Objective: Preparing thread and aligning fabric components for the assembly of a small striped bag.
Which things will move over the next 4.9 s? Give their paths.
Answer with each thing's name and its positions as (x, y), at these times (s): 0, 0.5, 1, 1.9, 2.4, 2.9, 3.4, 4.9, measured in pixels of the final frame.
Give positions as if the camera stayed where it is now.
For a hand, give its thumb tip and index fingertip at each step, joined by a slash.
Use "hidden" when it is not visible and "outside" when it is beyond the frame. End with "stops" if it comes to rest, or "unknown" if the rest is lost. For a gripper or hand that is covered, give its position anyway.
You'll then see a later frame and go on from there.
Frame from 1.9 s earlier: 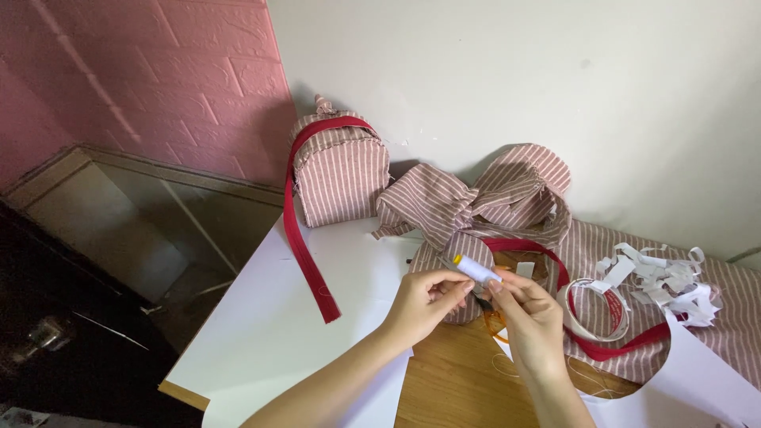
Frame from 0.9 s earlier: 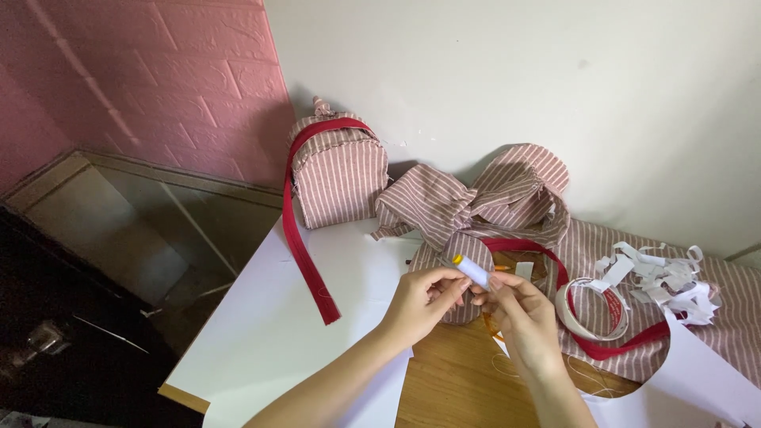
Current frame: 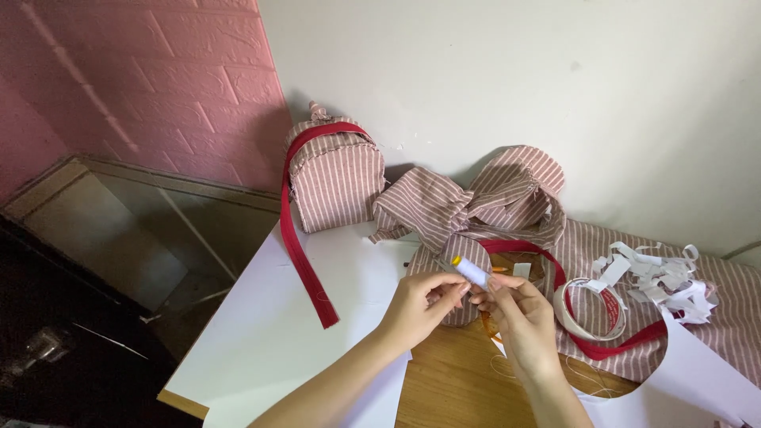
left hand: (465, 294)/(470, 285) (461, 288)/(466, 277) (461, 289)/(466, 279) (464, 291)/(466, 283) (462, 290)/(467, 264) (460, 292)/(468, 265) (458, 292)/(465, 257) (457, 284)/(463, 254)
right hand: (498, 287)/(489, 279) (497, 287)/(487, 283) (497, 287)/(482, 285) (498, 285)/(479, 286) (496, 282)/(477, 288) (499, 284)/(479, 283) (500, 281)/(482, 282) (469, 295)/(460, 283)

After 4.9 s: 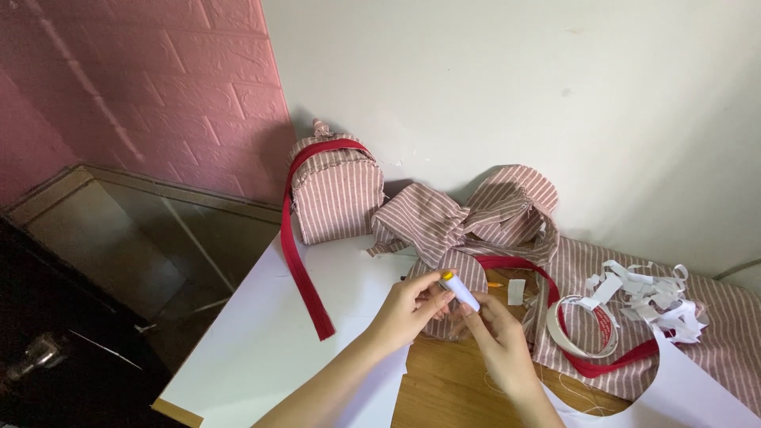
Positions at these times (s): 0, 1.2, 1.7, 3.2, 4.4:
left hand: (452, 299)/(458, 270) (457, 306)/(462, 301) (455, 302)/(460, 299) (462, 311)/(466, 303) (459, 307)/(461, 299)
right hand: (463, 310)/(454, 298) (471, 305)/(456, 304) (475, 304)/(458, 320) (481, 299)/(459, 323) (466, 314)/(462, 295)

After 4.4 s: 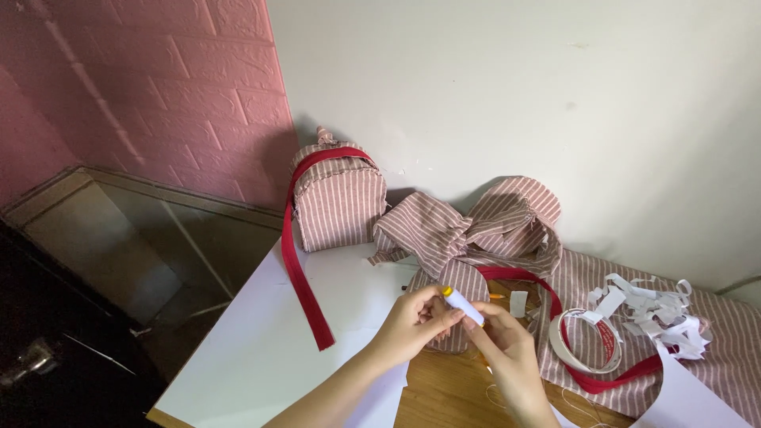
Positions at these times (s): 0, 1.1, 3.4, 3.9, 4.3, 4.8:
white thread spool with yellow ends: (463, 306) (521, 290) hidden hidden hidden (550, 256)
left hand: (461, 318)/(462, 310) (419, 273)/(426, 273) (325, 262)/(334, 261) (306, 239)/(311, 244) (379, 256)/(380, 257) (554, 281)/(569, 230)
right hand: (467, 325)/(463, 306) (529, 302)/(521, 292) unknown

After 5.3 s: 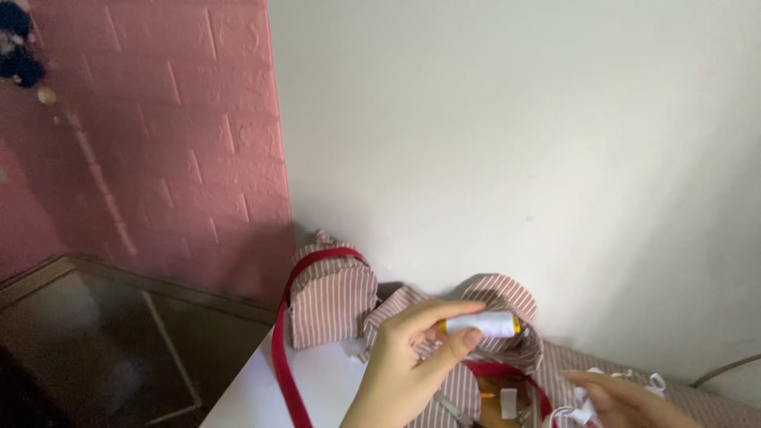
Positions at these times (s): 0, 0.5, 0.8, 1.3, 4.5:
white thread spool with yellow ends: (480, 325) (462, 309) (454, 302) (463, 311) (402, 359)
left hand: (478, 339)/(484, 305) (460, 325)/(464, 294) (454, 314)/(457, 288) (459, 330)/(464, 296) (392, 360)/(401, 351)
right hand: (607, 426)/(578, 381) (627, 413)/(607, 412) (581, 422)/(604, 396) outside/(571, 336) (416, 393)/(421, 367)

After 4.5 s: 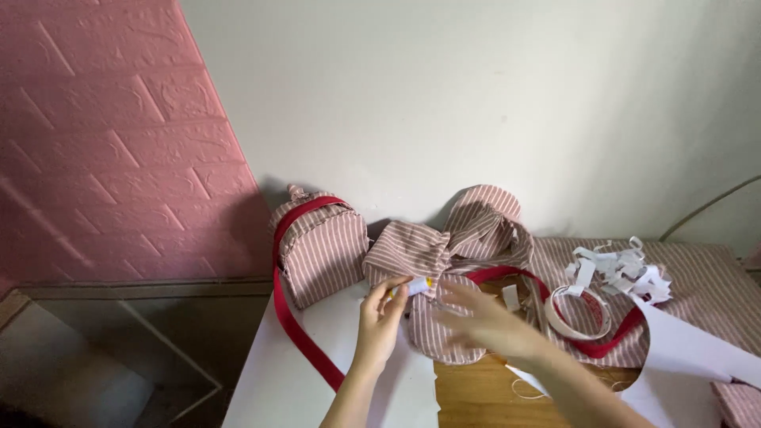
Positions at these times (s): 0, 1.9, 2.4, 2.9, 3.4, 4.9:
white thread spool with yellow ends: (413, 287) hidden (355, 305) (354, 298) (356, 306) (356, 306)
left hand: (404, 290)/(410, 280) (351, 304)/(356, 297) (354, 304)/(356, 296) (365, 287)/(368, 280) outside/(477, 427) (394, 300)/(401, 293)
right hand: (435, 312)/(432, 288) (322, 334)/(363, 334) (510, 323)/(517, 333) (501, 352)/(501, 340) (497, 346)/(494, 332) (583, 305)/(589, 328)

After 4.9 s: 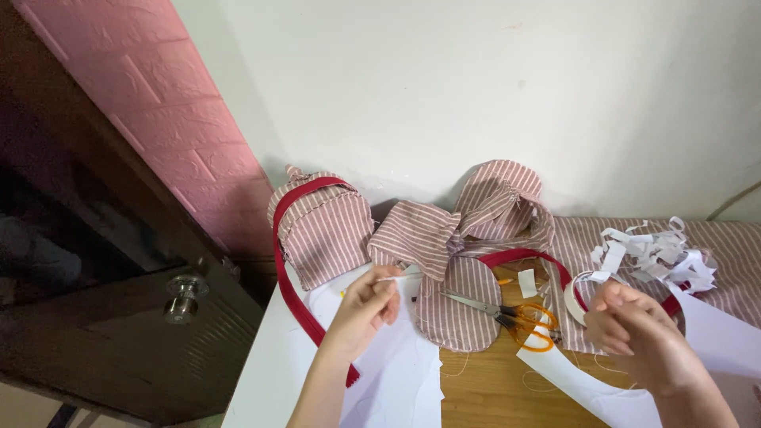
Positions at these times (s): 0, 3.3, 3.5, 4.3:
white thread spool with yellow ends: (350, 291) (365, 291) (357, 288) (349, 294)
left hand: (393, 287)/(402, 278) (379, 296)/(383, 278) (366, 295)/(379, 275) (475, 343)/(478, 344)

